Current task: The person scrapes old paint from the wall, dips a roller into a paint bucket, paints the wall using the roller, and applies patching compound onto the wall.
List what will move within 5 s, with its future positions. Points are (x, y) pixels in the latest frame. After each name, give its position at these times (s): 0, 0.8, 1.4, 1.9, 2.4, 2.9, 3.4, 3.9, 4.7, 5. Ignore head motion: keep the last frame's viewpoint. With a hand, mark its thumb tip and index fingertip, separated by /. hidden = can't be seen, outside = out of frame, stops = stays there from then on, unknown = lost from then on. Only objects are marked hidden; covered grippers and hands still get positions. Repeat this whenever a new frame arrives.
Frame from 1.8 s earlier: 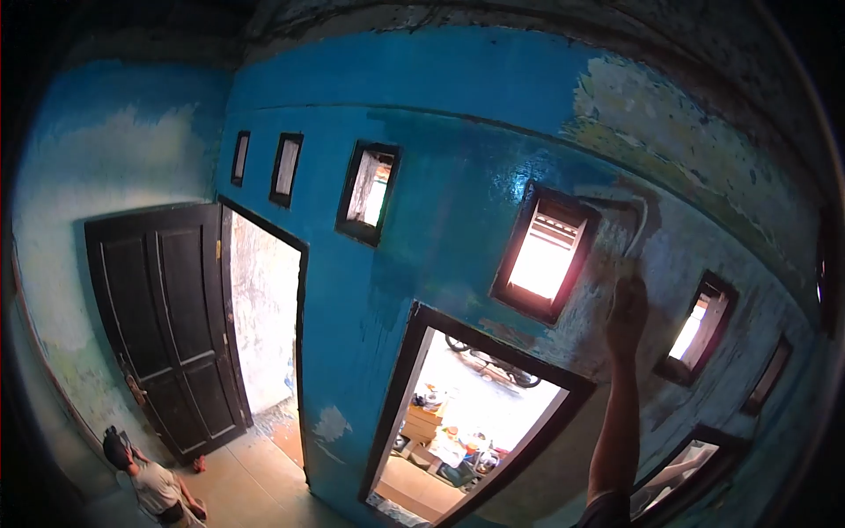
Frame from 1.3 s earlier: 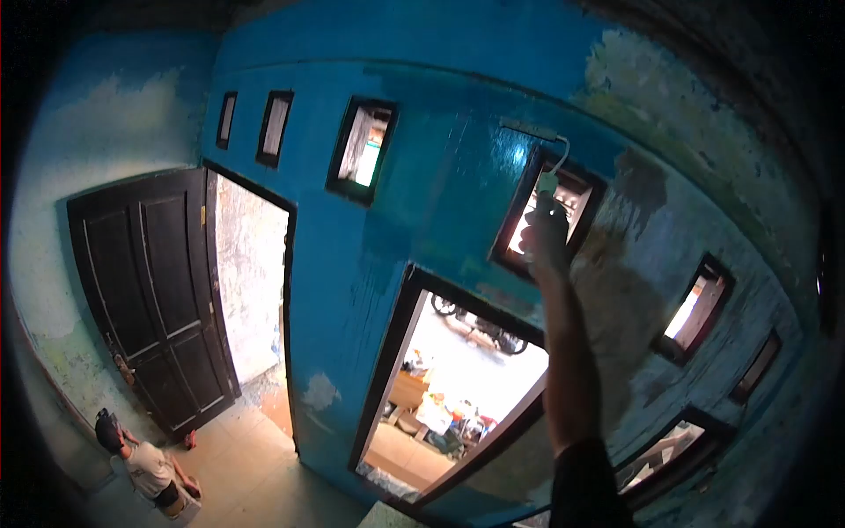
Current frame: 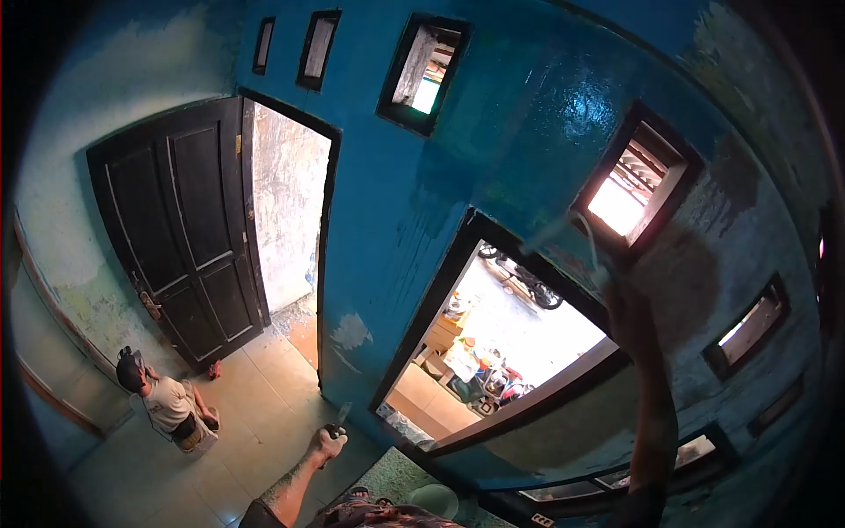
small paint roller: (582, 231) (486, 157) hidden hidden hidden (451, 516) hidden hidden hidden hidden
metal paint scraper: (339, 421) (303, 407) hidden hidden hidden (427, 503) (405, 458) (413, 430) (467, 143) (485, 66)
left hand: (344, 437)/(342, 434) (310, 426)/(305, 426) unknown
right hand: (611, 289)/(608, 275) (476, 206)/(485, 204) unknown

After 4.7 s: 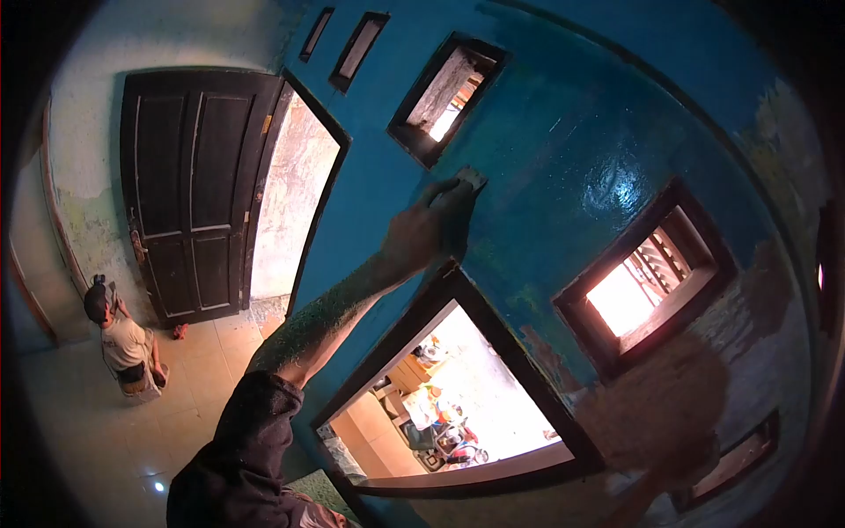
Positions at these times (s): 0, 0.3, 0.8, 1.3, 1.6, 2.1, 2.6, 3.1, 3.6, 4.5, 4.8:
metal paint scraper: (462, 185) (506, 100) (505, 117) (494, 77) (489, 81) (516, 70) (516, 85) (522, 53) (530, 47) (527, 31) (519, 32)
left hand: (451, 229)/(468, 188) (465, 137)/(506, 110) (467, 140)/(512, 115) (459, 106)/(494, 86) (454, 108)/(494, 92) (480, 98)/(519, 80) (485, 96)/(515, 78) (486, 75)/(523, 57) (499, 62)/(532, 50) (511, 63)/(525, 39) (496, 51)/(521, 34)
right hand: (697, 436)/(711, 433) (699, 438)/(710, 436) (702, 446)/(711, 446) (704, 447)/(709, 441) (706, 444)/(712, 439) (705, 445)/(713, 441) (724, 217)/(728, 188) (713, 209)/(718, 179) (709, 203)/(722, 175) (714, 207)/(730, 180) (716, 215)/(733, 189)

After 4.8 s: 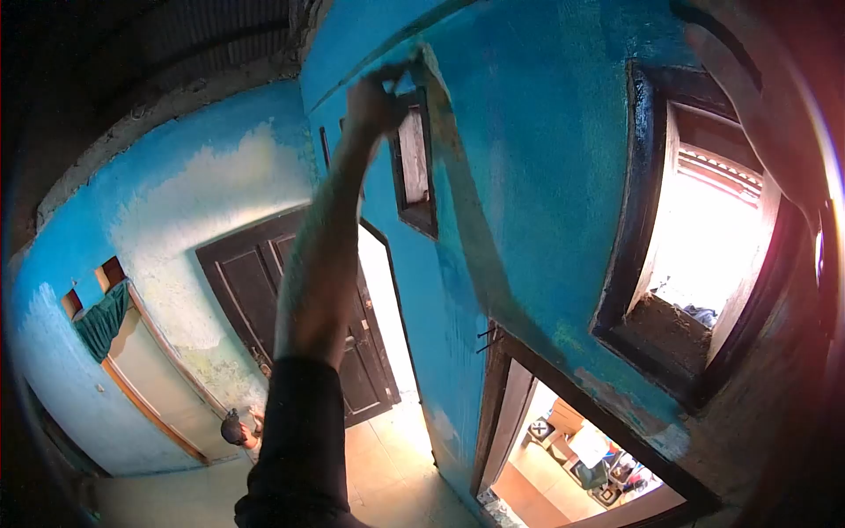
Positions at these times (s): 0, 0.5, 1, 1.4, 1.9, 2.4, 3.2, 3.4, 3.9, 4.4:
metal paint scraper: (401, 66) (423, 81) (432, 101) (436, 96) (414, 50) (431, 85) (425, 42) (436, 83) (423, 37) (430, 46)
left hand: (400, 100)/(406, 65) (406, 105)/(421, 72) (415, 132)/(431, 96) (413, 124)/(437, 89) (405, 93)/(417, 59) (420, 134)/(431, 95) (418, 94)/(430, 57) (427, 109)/(433, 68) (414, 89)/(430, 51) (425, 98)/(435, 54)
right hand: (713, 61)/outside (709, 50)/outside (706, 44)/outside (719, 43)/outside (723, 46)/outside (719, 42)/outside (725, 50)/outside (726, 51)/(713, 1) (714, 54)/(703, 4) (711, 44)/outside

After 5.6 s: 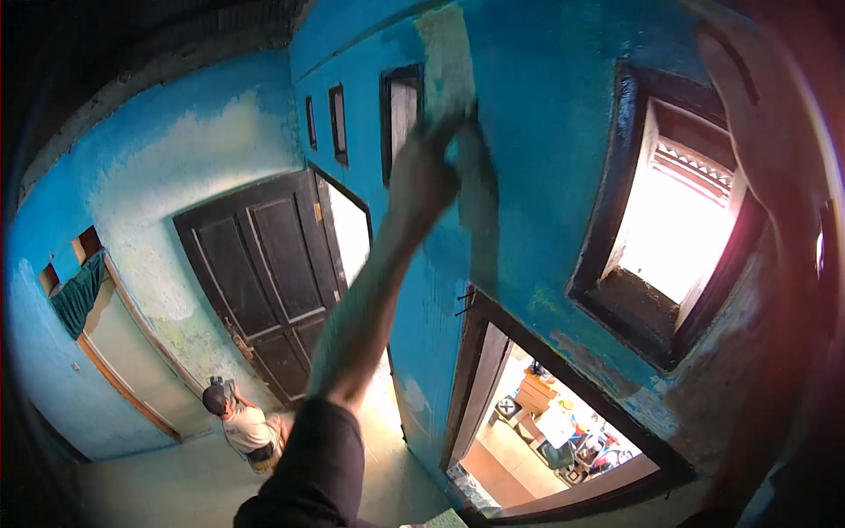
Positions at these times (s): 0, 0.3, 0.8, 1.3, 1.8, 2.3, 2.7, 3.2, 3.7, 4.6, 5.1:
metal paint scraper: (458, 117) (448, 18) (448, 64) (456, 43) (451, 29) (463, 98) (466, 109) (474, 104) (468, 55) (476, 146) (483, 181)
left hand: (441, 146)/(457, 102) (437, 68)/(461, 27) (435, 111)/(451, 66) (442, 91)/(460, 48) (439, 68)/(456, 26) (443, 138)/(463, 93) (452, 135)/(467, 91) (459, 135)/(477, 88) (452, 99)/(469, 55) (451, 171)/(476, 122) (462, 206)/(487, 157)
right hand: (710, 53)/(693, 10) (705, 38)/outside (717, 55)/(706, 15) (715, 55)/(710, 16) (730, 53)/(719, 8) (721, 45)/(705, 4) (719, 47)/(699, 2) (720, 47)/(699, 5) (732, 60)/(714, 24) (726, 47)/(703, 6) (727, 45)/(705, 6)

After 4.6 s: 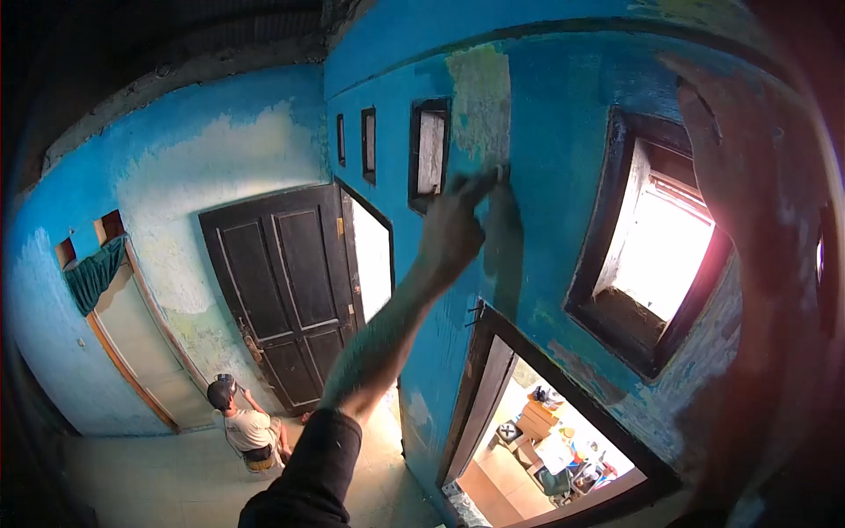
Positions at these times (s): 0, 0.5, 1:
metal paint scraper: (492, 177) (496, 207) (499, 195)
left hand: (470, 197)/(494, 156) (478, 227)/(501, 186) (491, 215)/(502, 182)

